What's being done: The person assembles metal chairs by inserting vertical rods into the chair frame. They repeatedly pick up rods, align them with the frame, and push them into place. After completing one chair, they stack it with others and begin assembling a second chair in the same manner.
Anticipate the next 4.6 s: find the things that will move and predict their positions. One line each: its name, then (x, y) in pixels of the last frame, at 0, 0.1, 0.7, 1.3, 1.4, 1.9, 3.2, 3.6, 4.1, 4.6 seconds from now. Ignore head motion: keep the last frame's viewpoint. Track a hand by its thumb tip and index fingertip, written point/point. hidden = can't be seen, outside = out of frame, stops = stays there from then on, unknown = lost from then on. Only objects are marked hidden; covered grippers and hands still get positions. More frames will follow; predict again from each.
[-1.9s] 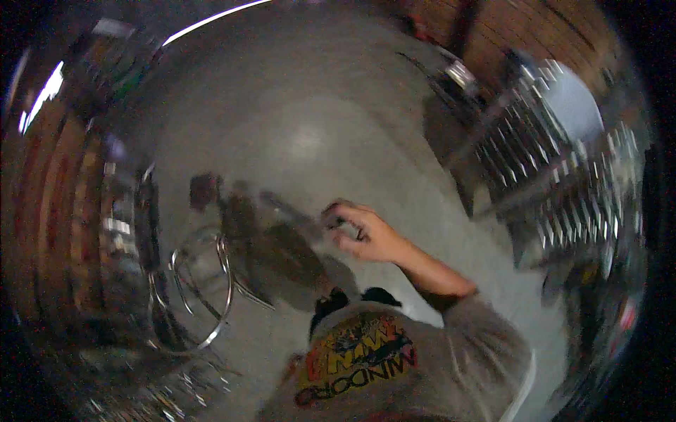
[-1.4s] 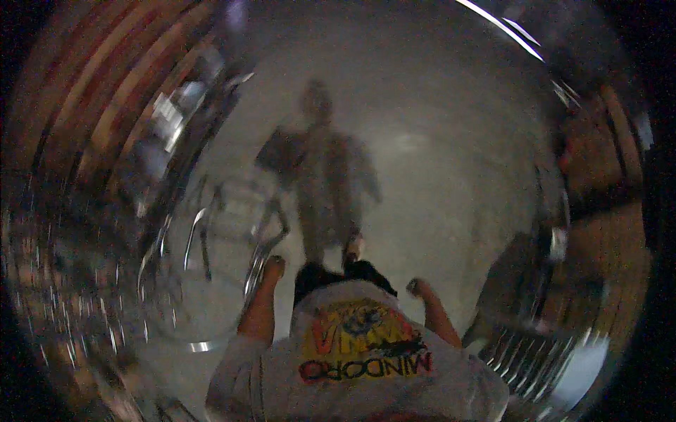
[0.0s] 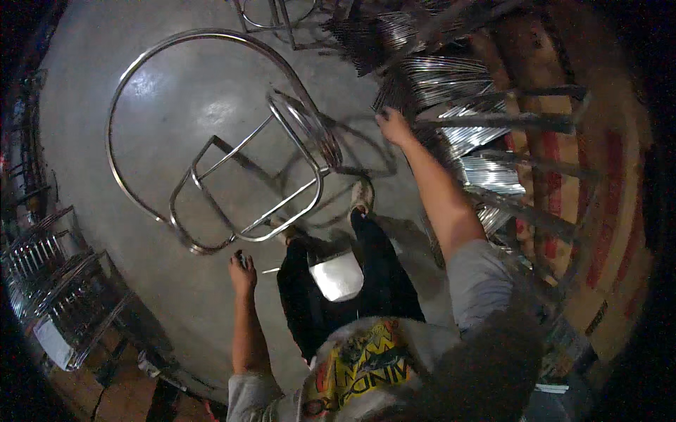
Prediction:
chrome tubular chair frame: (230, 153) (230, 153) (230, 153) (230, 153) (230, 153) (230, 153) (235, 140) stops
bent chrome rod: hidden hidden (378, 27) (405, 76) (419, 131) (262, 315) (260, 177) (245, 180) (239, 169) (237, 170)
left hand: (249, 259)/(241, 252) (247, 249)/(237, 242) (294, 222)/(283, 209) (288, 203)/(278, 189) (284, 200)/(281, 182) (217, 287)/(223, 281) (295, 201)/(280, 198) stops
right hand: (382, 131)/(388, 122) (373, 114)/(380, 103) (356, 30)/(362, 25) (469, 101)/(485, 85) (477, 175)/(493, 168) (365, 267)/(360, 260) (308, 215)/(309, 217) (291, 205)/(293, 212) (280, 195)/(285, 203) (274, 191)/(279, 198)

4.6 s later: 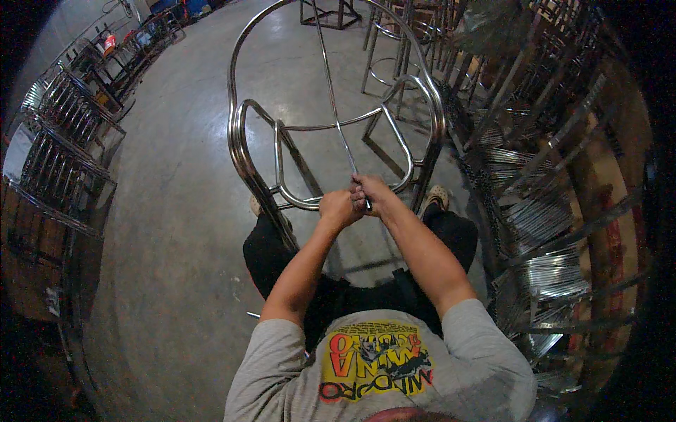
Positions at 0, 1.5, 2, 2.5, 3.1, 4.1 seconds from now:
chrome tubular chair frame: (334, 124) (332, 131) (341, 184) (339, 191) (341, 191) (343, 184)
bent chrome rod: (336, 114) (352, 123) (351, 152) (345, 159) (341, 160) (348, 162)
left hand: (366, 204)/(352, 200) (355, 213)/(337, 202) (355, 231)/(349, 219) (356, 230)/(350, 218) (355, 231)/(349, 217) (353, 239)/(348, 225)
right hand: (352, 170)/(355, 177) (359, 178)/(360, 180) (366, 186)/(372, 193) (349, 177)/(356, 183) (345, 178)/(352, 185) (350, 189)/(358, 189)

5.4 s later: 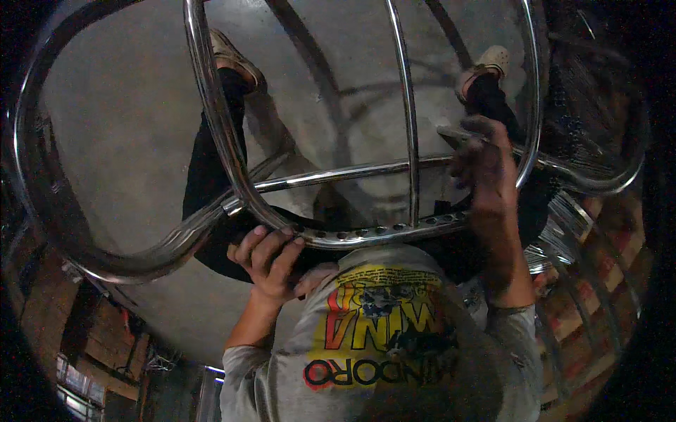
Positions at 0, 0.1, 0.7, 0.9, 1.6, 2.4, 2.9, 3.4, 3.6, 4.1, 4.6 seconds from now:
chrome tubular chair frame: (338, 105) (340, 106) (375, 37) outside outside outside outside outside stops
bent chrome rod: (407, 90) (407, 90) (407, 90) (407, 90) outside outside outside outside stops
bent chrome rod: hidden hidden hidden hidden hidden (599, 54) hidden hidden outside outside outside
left hand: (327, 266)/(303, 242) (328, 264)/(308, 240) (324, 245)/(330, 225) (353, 237)/(336, 200) (371, 19)/(380, 42) (377, 36)/(376, 49) (367, 29)/(354, 26) unknown
right hand: (477, 132)/(458, 123) (503, 145)/(478, 131) (463, 181)/(473, 154) (444, 173)/(458, 155) (450, 158)/(460, 155) (594, 48)/(594, 45) unknown

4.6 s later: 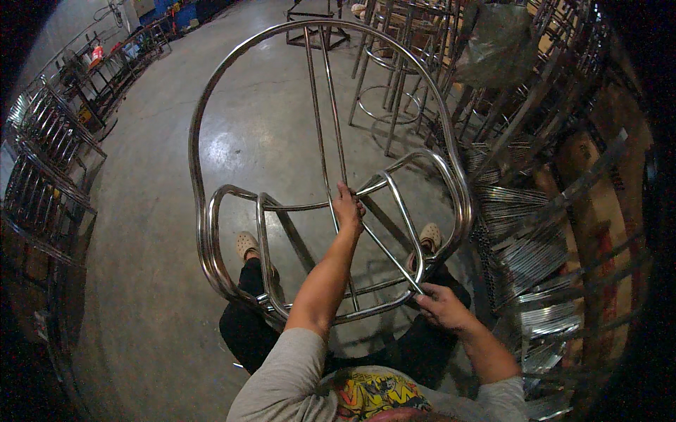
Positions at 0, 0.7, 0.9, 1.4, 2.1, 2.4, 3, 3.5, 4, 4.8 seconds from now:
chrome tubular chair frame: (327, 190) (329, 207) (326, 208) (325, 226) (326, 240) (330, 209) (324, 196) (317, 194) (325, 191) (325, 191)
bent chrome rod: (344, 185) (337, 198) (356, 189) (352, 221) (352, 231) (336, 203) (332, 187) stops
bent chrome rod: hidden hidden hidden hidden hidden hidden (488, 168) (478, 144) (490, 167) (318, 200)
left hand: (341, 183)/(352, 195) (352, 298)/(343, 300) (353, 300)/(344, 302) (358, 309)/(348, 311) (358, 313)/(349, 314) (355, 306)/(346, 310) (335, 315)/(328, 318) (336, 319)/(329, 324) (357, 287)/(348, 272) (302, 152)/(312, 155)
right hand: (416, 298)/(411, 292) (372, 272)/(381, 266) (369, 260)/(378, 264) (367, 265)/(377, 265) (356, 261)/(366, 262) (366, 275)/(378, 269) (468, 168)/(472, 161) (467, 136)/(467, 133) (621, 208)/(608, 216) (410, 375)/(403, 362)

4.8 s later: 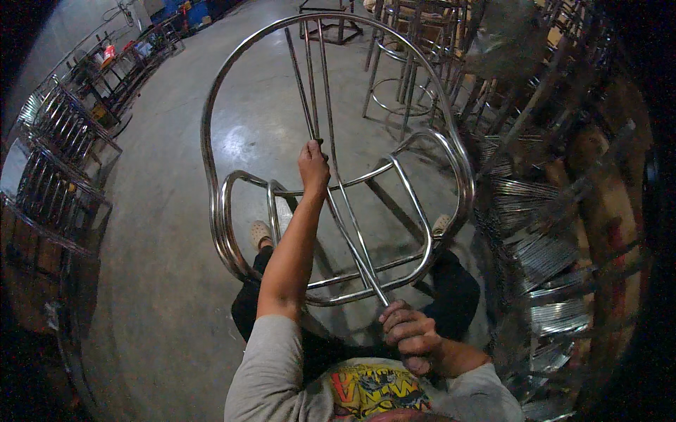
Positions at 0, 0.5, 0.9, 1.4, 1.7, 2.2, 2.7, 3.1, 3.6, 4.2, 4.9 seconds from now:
chrome tubular chair frame: (338, 179) (338, 179) (338, 179) (338, 175) (339, 181) (344, 181) (344, 180) (344, 178) (348, 182) (348, 182) (347, 192)
bent chrome rod: (325, 185) (322, 185) (306, 194) (318, 180) (318, 187) (323, 185) (330, 189) (324, 189) (330, 186) (334, 184) (334, 200)
left hand: (313, 141)/(322, 145) (311, 138)/(320, 142) (311, 166)/(295, 162) (328, 205)/(332, 215) (327, 200)/(332, 209) (330, 193)/(333, 200) (331, 195)/(333, 206) (328, 201)/(328, 208) (335, 191)/(335, 197) (339, 189)/(339, 198) (338, 205)/(338, 213)
right hand: (409, 359)/(403, 346) (383, 342)/(375, 317) (343, 312)/(346, 291) (343, 296)/(356, 267) (342, 303)/(360, 275) (354, 293)/(360, 273) (374, 267)/(384, 266) (374, 267)/(381, 266) (374, 271)/(377, 270) (374, 272)/(378, 270) (376, 284)/(381, 281)

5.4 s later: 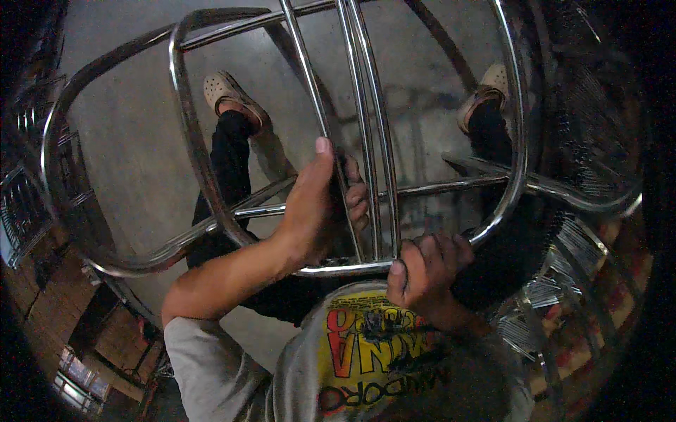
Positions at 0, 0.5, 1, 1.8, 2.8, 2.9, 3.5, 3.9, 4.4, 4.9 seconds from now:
chrome tubular chair frame: (338, 105) (348, 109) (336, 40) (323, 27) (318, 15) (321, 11) outside (307, 5) stops
bent chrome rod: (320, 116) (321, 125) (301, 62) (301, 37) outside outside outside outside stops
bent chrome rod: hidden hidden hidden hidden (613, 150) (618, 152) hidden (395, 6) (413, 2) outside
left hand: (319, 136)/(351, 173) (324, 140)/(344, 181) (316, 93)/(339, 122) (327, 55)/(334, 64) (330, 76)/(324, 89) (330, 74)/(324, 88) (331, 51)/(292, 42) outside/(476, 23) (421, 2)/(419, 24) outside
right hand: (396, 264)/(407, 248) (381, 270)/(402, 246) (375, 251)/(407, 224) (374, 239)/(402, 216) (601, 128)/(599, 132) (607, 131)/(605, 133) (567, 352)/(590, 315) (465, 299)/(466, 273) (480, 260)/(469, 254) (493, 241)/(478, 233)

